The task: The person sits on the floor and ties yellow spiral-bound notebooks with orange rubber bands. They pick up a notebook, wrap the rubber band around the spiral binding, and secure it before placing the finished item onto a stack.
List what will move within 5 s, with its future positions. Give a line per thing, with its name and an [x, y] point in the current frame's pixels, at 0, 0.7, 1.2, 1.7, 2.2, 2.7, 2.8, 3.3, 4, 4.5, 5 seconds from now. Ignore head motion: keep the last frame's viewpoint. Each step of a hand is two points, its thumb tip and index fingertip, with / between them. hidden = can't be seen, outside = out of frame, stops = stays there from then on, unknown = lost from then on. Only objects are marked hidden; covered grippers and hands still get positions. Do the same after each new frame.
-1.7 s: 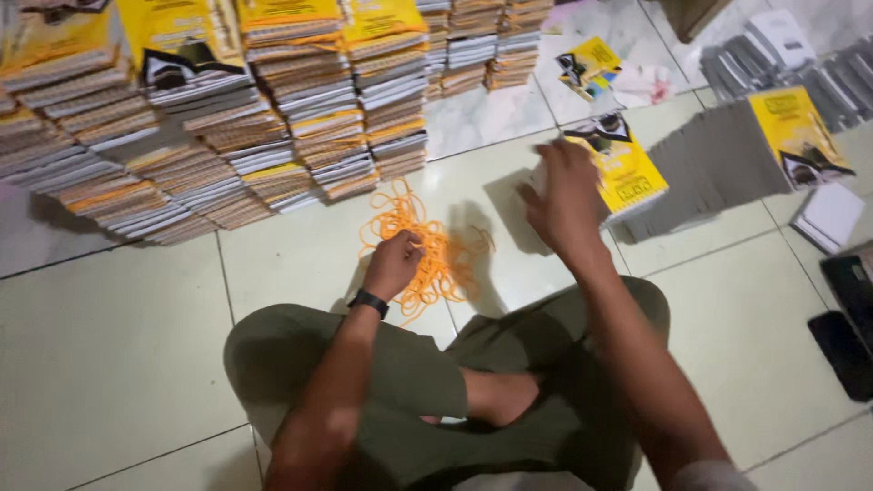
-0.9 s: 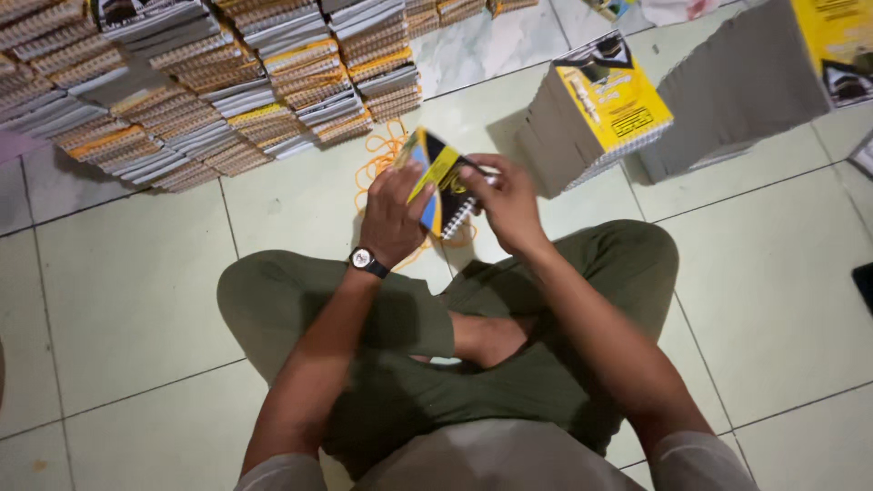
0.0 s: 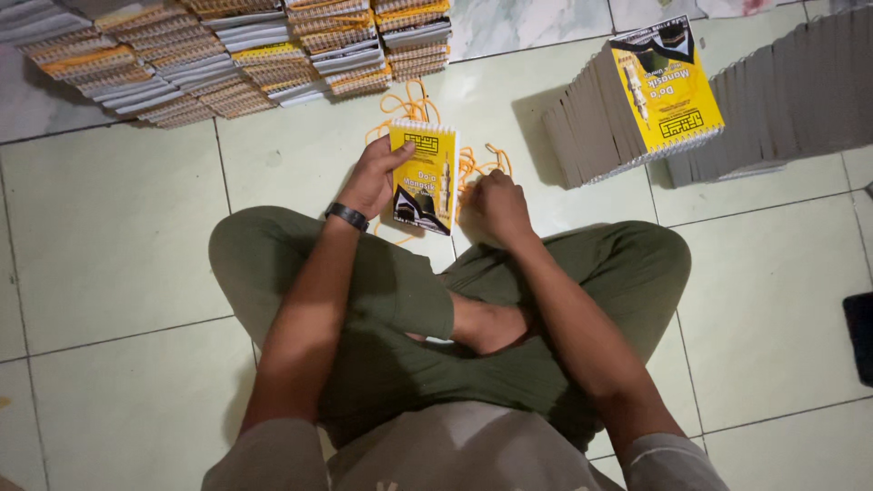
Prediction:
yellow spiral-bound notebook: [423, 177] [406, 176] [352, 126] [392, 171] [424, 200] [430, 206] [431, 208] [432, 209] [430, 196] stops
orange cord band: hidden [473, 178] [537, 145] [506, 193] [477, 182] [541, 209] [543, 209] [539, 206] [509, 179] [500, 181] [496, 179]
left hand: [415, 144]/[425, 137] [395, 141]/[394, 141] [319, 105]/[330, 105] [389, 137]/[385, 129] [421, 174]/[430, 166] [431, 182]/[435, 178] [431, 180]/[439, 179] [433, 179]/[445, 180] [427, 161]/[441, 160] stops
right hand: [478, 204]/[482, 199] [483, 175]/[480, 175] [600, 157]/[592, 144] [531, 171]/[531, 150] [484, 177]/[481, 174] [448, 190]/[450, 148] [456, 189]/[452, 173] [457, 192]/[452, 173] [513, 154]/[515, 150] [485, 169]/[486, 168] [487, 173]/[486, 171]

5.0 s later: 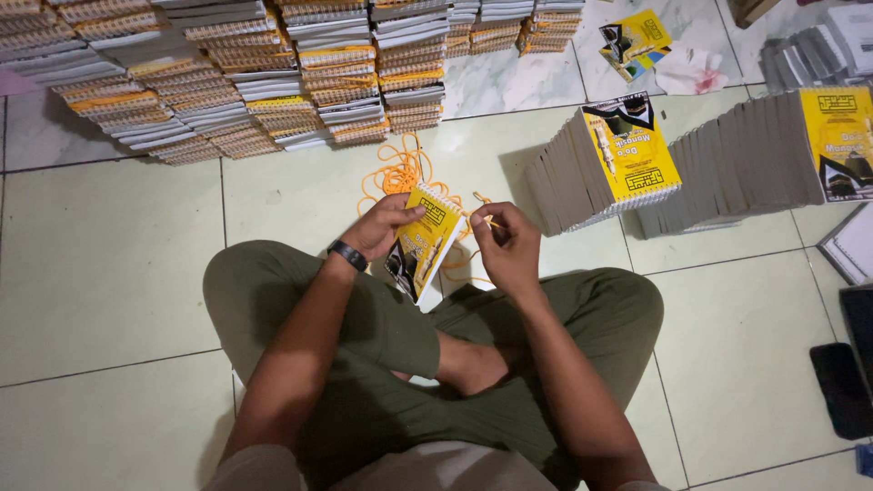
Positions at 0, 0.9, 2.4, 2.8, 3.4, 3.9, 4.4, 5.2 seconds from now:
yellow spiral-bound notebook: [424, 244] [423, 248] [423, 245] [423, 250] [416, 254] [411, 262] stops
orange cord band: [483, 224] [523, 254] [472, 226] [520, 252] [453, 215] [449, 216] [464, 222] [439, 233]
left hand: [423, 212]/[437, 209] [434, 221]/[444, 218] [435, 217]/[443, 211] [441, 222]/[448, 213] [416, 185]/[434, 189] [315, 150]/[335, 142] [450, 209]/[461, 212] [416, 186]/[431, 189]
right hand: [474, 218]/[474, 217] [438, 238]/[465, 184] [478, 218]/[477, 211] [450, 231]/[467, 194] [455, 225]/[460, 209] [506, 217]/[498, 192] [473, 211]/[466, 200] [469, 257]/[468, 254]

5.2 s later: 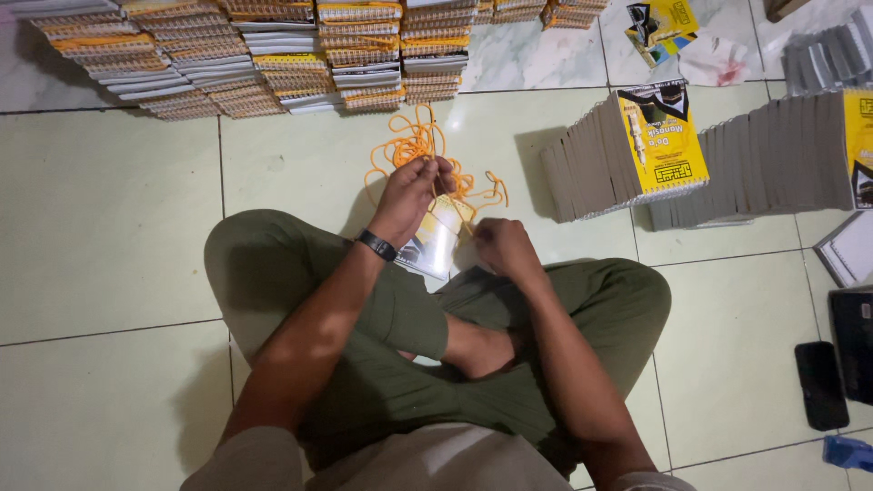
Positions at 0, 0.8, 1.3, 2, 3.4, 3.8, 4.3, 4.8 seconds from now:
orange cord band: [452, 213] [462, 209] [467, 200] [454, 208] [468, 206] [461, 212] [460, 223] [476, 212]
left hand: [433, 162]/[449, 166] [464, 183]/[479, 188] [469, 181]/[474, 194] [448, 170]/[464, 176] [469, 210]/[467, 194] [462, 194]/[465, 200] [458, 225]/[454, 228] [473, 206]/[476, 197]
right hand: [479, 239]/[477, 236] [462, 202]/[463, 195] [458, 208]/[461, 211] [464, 231]/[471, 236] [494, 200]/[494, 202] [470, 212]/[469, 215] [466, 211]/[462, 219] [483, 201]/[481, 201]

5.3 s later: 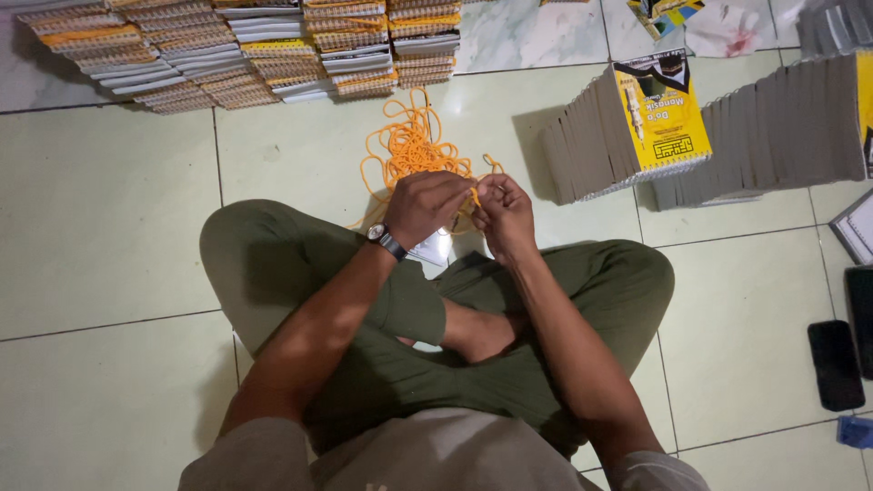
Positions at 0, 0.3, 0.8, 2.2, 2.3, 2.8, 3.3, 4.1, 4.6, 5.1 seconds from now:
left hand: [469, 191]/[478, 184] [465, 188]/[469, 184] [472, 192]/[468, 189] [458, 195]/[472, 170] [464, 197]/[477, 187] [467, 198]/[468, 191] [466, 206]/[465, 202] [461, 206]/[454, 203] [454, 208]/[449, 203] [454, 200]/[451, 200]
right hand: [478, 188]/[480, 184] [474, 189]/[472, 187] [476, 190]/[473, 190] [467, 194]/[468, 191] [467, 196]/[470, 193] [471, 191]/[470, 193] [480, 188]/[491, 201] [479, 203]/[473, 207] [480, 199]/[478, 193] [461, 202]/[466, 194]

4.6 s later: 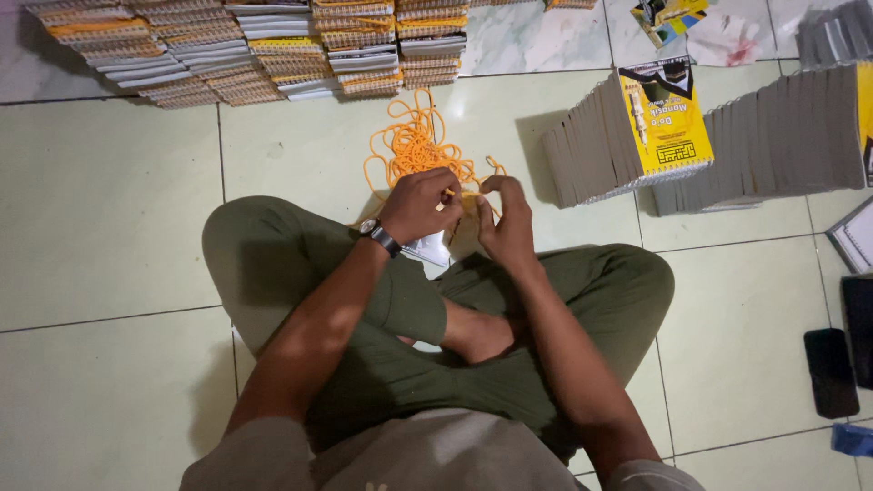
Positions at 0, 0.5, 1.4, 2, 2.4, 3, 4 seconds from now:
right hand: [485, 196]/[483, 190] [465, 199]/[470, 191] [460, 216]/[464, 208] [467, 198]/[463, 190] [467, 212]/[470, 210] [466, 211]/[470, 209] [461, 207]/[467, 210]

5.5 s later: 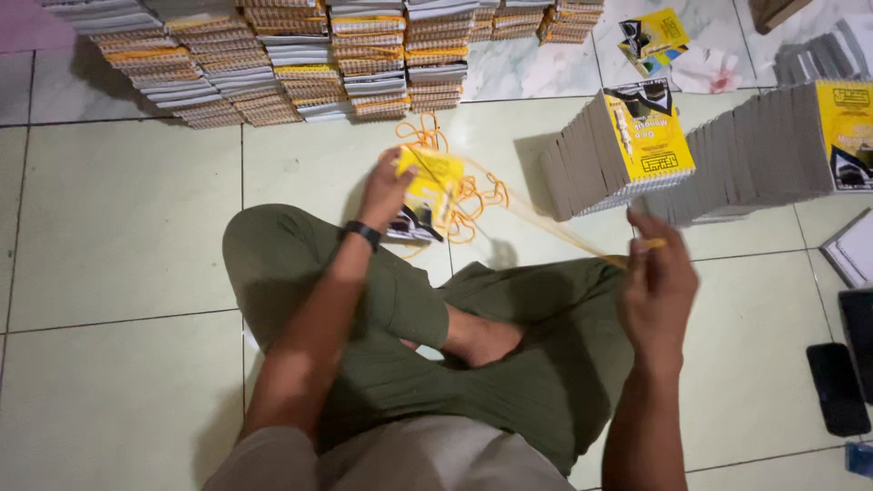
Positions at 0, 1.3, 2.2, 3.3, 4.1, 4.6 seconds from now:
yellow spiral-bound notebook: [424, 195] [429, 337] [444, 276] [449, 290] [464, 231] [465, 238]
orange cord band: [546, 222] [464, 250] [479, 237] [465, 241] [464, 194] [467, 205]
left hand: [417, 168]/[403, 153] [465, 314]/[467, 313] [439, 236]/[450, 226] [447, 256]/[454, 243] [460, 202]/[461, 189] [463, 209]/[463, 205]
right hand: [642, 237]/[632, 212] [473, 177]/[465, 181] [505, 247]/[491, 256] [473, 239]/[463, 229] [470, 197]/[476, 188] [470, 201]/[475, 197]

